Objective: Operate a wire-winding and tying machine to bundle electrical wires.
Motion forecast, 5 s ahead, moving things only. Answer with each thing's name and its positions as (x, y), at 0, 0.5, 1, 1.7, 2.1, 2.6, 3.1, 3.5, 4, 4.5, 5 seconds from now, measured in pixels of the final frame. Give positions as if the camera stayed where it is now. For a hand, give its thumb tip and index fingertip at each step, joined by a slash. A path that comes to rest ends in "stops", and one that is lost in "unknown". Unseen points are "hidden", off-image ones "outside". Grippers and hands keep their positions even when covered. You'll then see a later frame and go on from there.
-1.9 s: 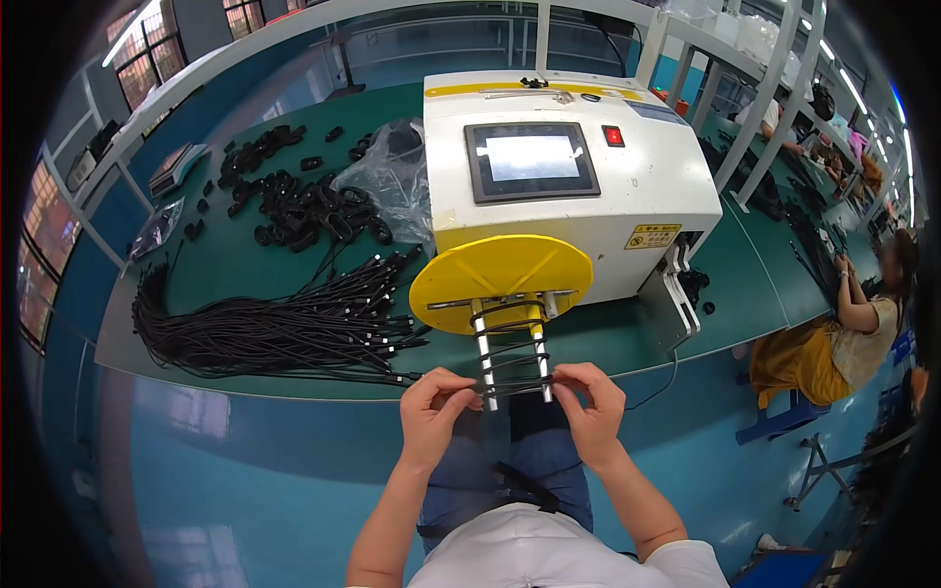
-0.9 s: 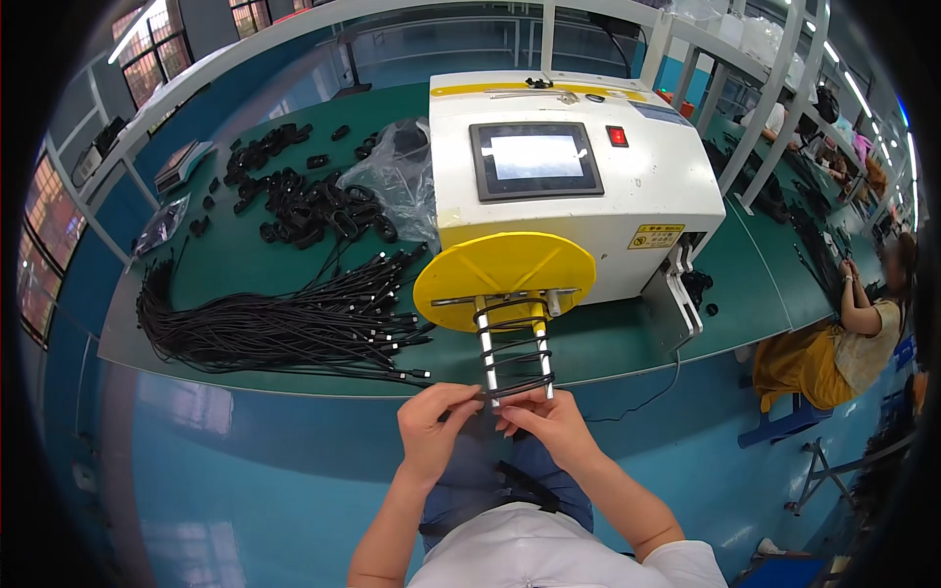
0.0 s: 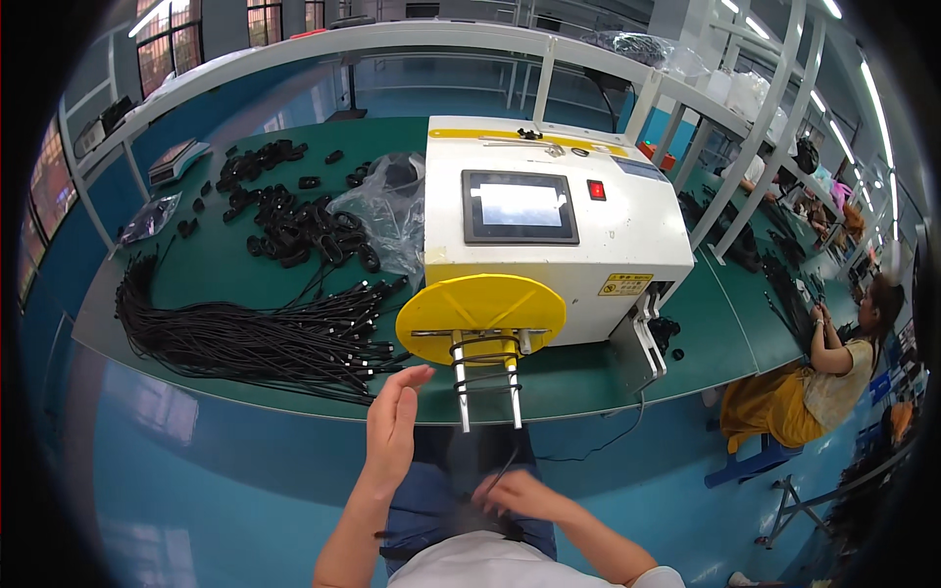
black cable: (487, 376) (495, 381) (514, 390) (515, 385) (478, 379) (448, 381) (356, 371) (359, 370) (367, 369) (428, 379) (484, 380)
left hand: (407, 385)/(424, 372) (453, 420)/(455, 414) (469, 442)/(473, 441) (476, 487)/(500, 449) (434, 420)/(450, 407) (450, 474)/(448, 473) (294, 379)/(302, 387) (301, 380)/(307, 387) (303, 384)/(309, 389) (348, 401)/(355, 392) (439, 422)/(447, 406)
right hand: (478, 497)/(476, 506) (537, 415)/(517, 407) (544, 474)/(534, 480) (511, 441)/(504, 462) (452, 455)/(443, 476) (508, 462)/(495, 453) (516, 417)/(507, 409) (505, 394)/(498, 387) (500, 404)/(494, 398) (504, 410)/(497, 403) (512, 415)/(505, 408)

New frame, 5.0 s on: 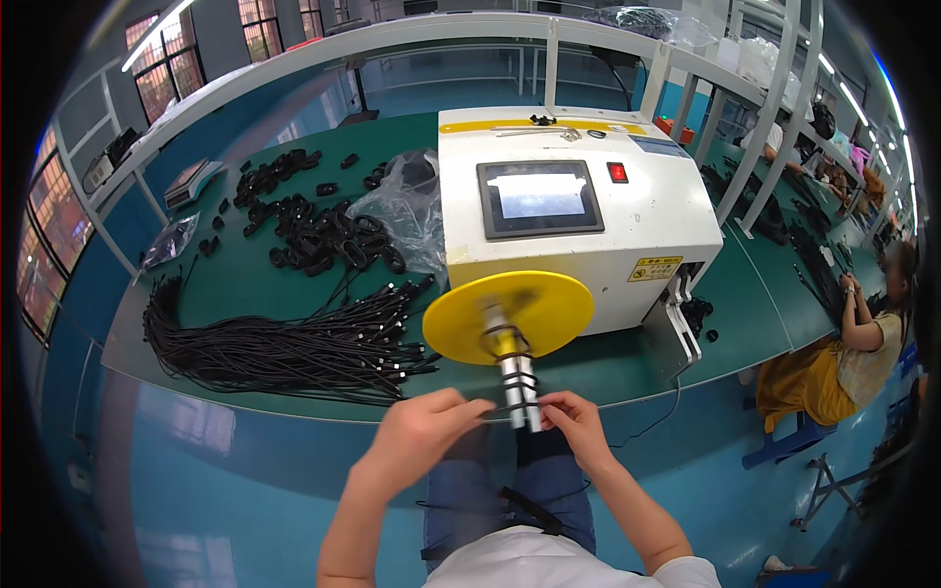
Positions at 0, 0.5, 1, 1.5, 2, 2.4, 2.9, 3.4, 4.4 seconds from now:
black cable: (515, 376) (517, 382) (524, 383) (513, 376) (512, 372) (513, 374) (516, 375) (511, 383) (498, 410)
left hand: (470, 424)/(477, 408) (516, 419)/(521, 403) (517, 430)/(519, 366) (510, 431)/(533, 401) (522, 425)/(535, 408) (556, 430)/(570, 409) (533, 423)/(537, 408) (470, 415)/(467, 400) (459, 390)/(467, 379)
right hand: (546, 408)/(538, 402) (551, 411)/(551, 395) (542, 409)/(541, 403) (557, 385)/(560, 375) (552, 357)/(558, 349) (561, 366)/(566, 358) (555, 425)/(542, 418) (516, 439)/(499, 431) (437, 477)/(438, 466)

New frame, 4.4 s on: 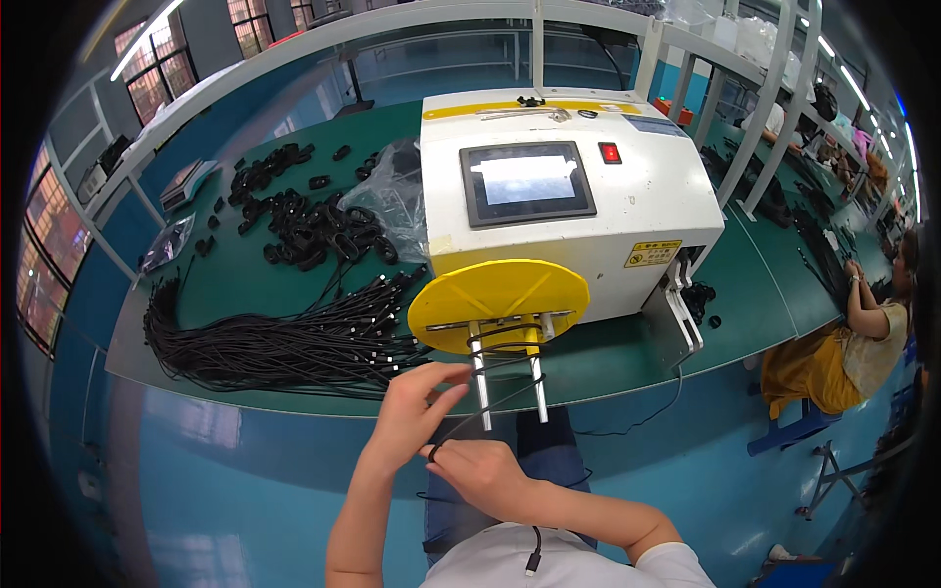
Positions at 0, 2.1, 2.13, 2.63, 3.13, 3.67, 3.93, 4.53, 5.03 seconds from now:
black cable: (493, 401) (508, 377) (511, 377) (421, 375) (368, 388) (367, 382) (365, 382) (399, 371) (502, 373)
left hand: (452, 382)/(461, 369) (497, 414)/(493, 404) (500, 412)/(495, 402) (397, 423)/(397, 427) (334, 382)/(341, 388) (337, 382)/(341, 391) (337, 383)/(343, 391) (374, 378)/(377, 378) (450, 406)/(441, 402)
right hand: (431, 470)/(431, 459) (450, 471)/(437, 462) (456, 474)/(441, 465) (579, 398)/(568, 396) (546, 339)/(552, 328) (579, 342)/(577, 332) (582, 351)/(577, 341) (588, 358)/(581, 345) (591, 372)/(583, 359)

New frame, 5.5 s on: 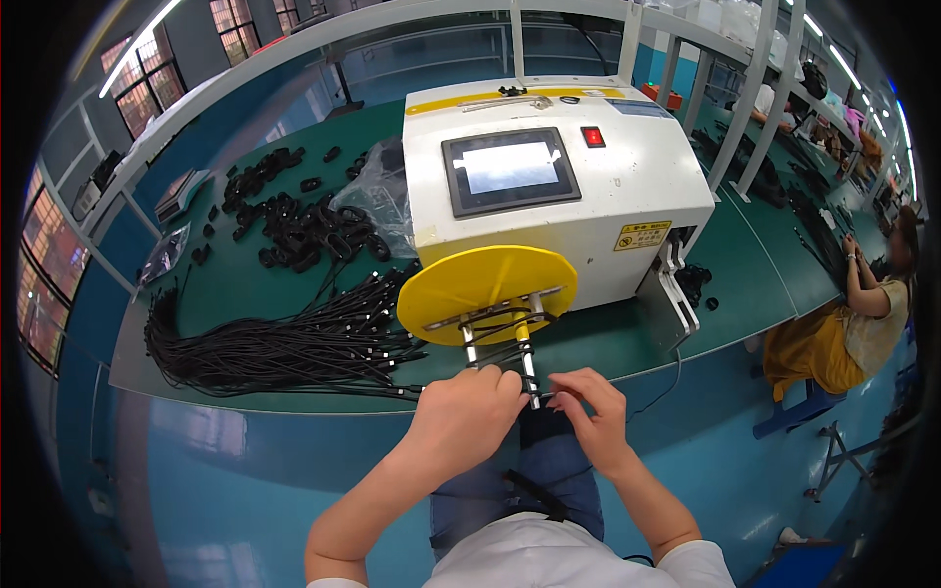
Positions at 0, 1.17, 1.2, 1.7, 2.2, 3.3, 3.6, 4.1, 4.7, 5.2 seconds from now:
black cable: (503, 357) (524, 339) (524, 338) (529, 361) (529, 365) (511, 450) (504, 461) (512, 516) (514, 529) (496, 503)
left hand: (515, 402)/(501, 397) (512, 375)/(511, 331) (512, 374)/(511, 331) (511, 373)/(513, 322) (509, 375)/(513, 332) (534, 472)/(517, 444) (533, 474)/(527, 453) (527, 515)/(534, 502) (535, 552)/(549, 524) (512, 515)/(525, 508)
right hand: (560, 393)/(551, 378) (546, 329)/(549, 319) (544, 329)/(548, 319) (537, 338)/(545, 328) (528, 351)/(524, 335) (529, 445)/(525, 439) (512, 459)/(514, 450) (505, 497)/(476, 481) (531, 520)/(500, 492) (504, 490)/(473, 470)

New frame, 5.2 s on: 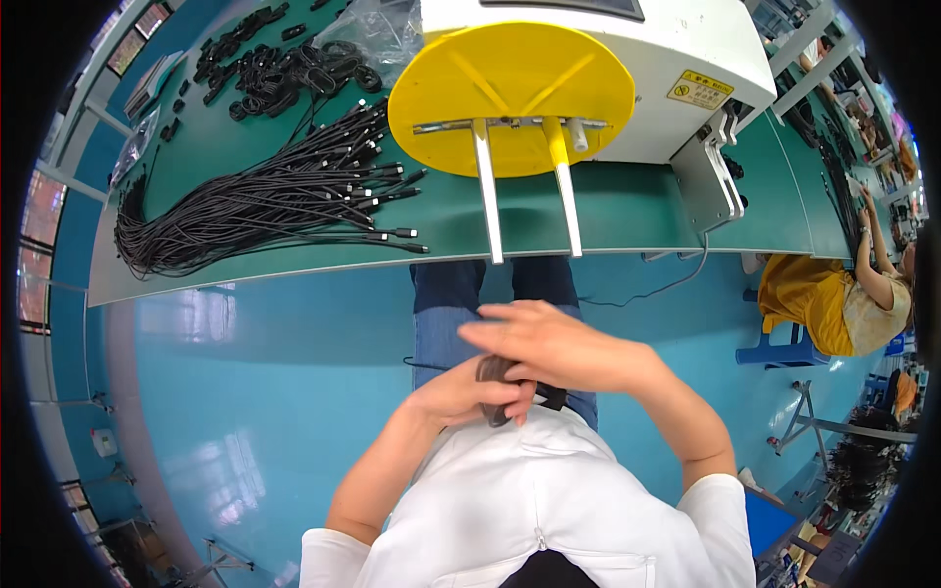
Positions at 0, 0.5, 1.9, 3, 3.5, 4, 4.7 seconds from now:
black cable: (497, 385) (494, 341) (520, 332) (535, 337) (537, 338) (573, 312) (530, 321)
small black tie band: hidden hidden hidden hidden (720, 189) (656, 299) (573, 304)
left hand: (516, 402)/(530, 393) (510, 340)/(527, 327) (547, 342)/(534, 336) (559, 352)/(546, 343) (563, 353)/(549, 345) (598, 344)/(593, 325) (558, 346)/(566, 324)
right hand: (508, 369)/(473, 340) (506, 362)/(505, 359) (733, 214)/(736, 205) (739, 192)/(744, 189) (718, 188)/(721, 189) (669, 300)/(670, 304) (591, 301)/(578, 311)

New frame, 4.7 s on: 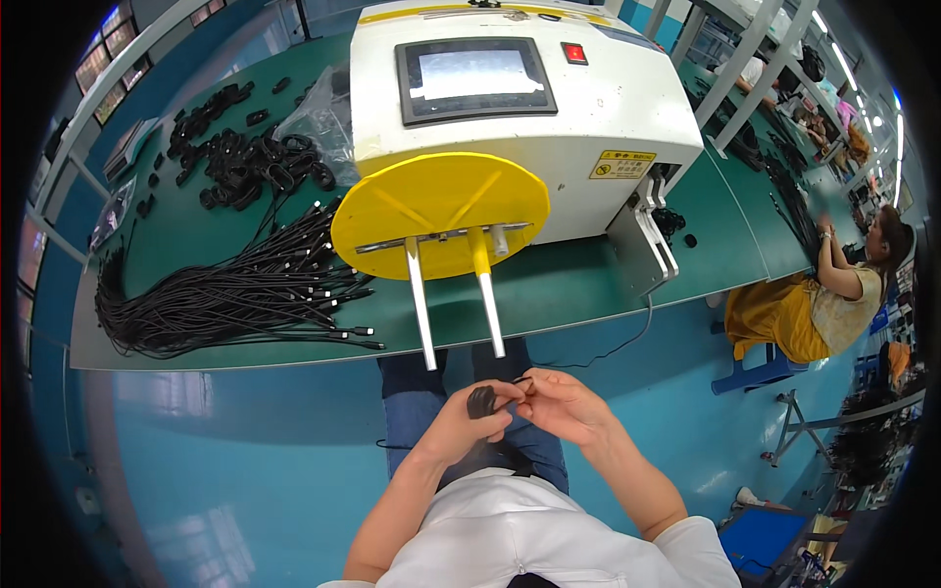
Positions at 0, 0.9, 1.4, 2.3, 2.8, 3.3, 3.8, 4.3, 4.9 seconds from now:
black cable: (482, 401) (473, 417) (468, 476) (469, 479) (470, 467) (456, 421) (454, 398) (448, 392) (458, 437)
small black tie band: (520, 382) (462, 412) (465, 478) (459, 466) (460, 480) hidden hidden hidden hidden
left hand: (511, 421)/(516, 400) (480, 423)/(475, 387) (489, 496)/(485, 458) (478, 497)/(476, 461) (453, 501)/(464, 472) (468, 442)/(460, 396) (458, 416)/(455, 393) (459, 416)/(466, 410) (464, 454)/(475, 447)
right hand: (537, 377)/(525, 387) (482, 402)/(484, 413) (471, 469)/(483, 481) (470, 459)/(469, 473) (474, 449)/(470, 464) (462, 410)/(455, 427) (458, 400)/(456, 401) (459, 398)/(453, 392) (471, 424)/(448, 397)

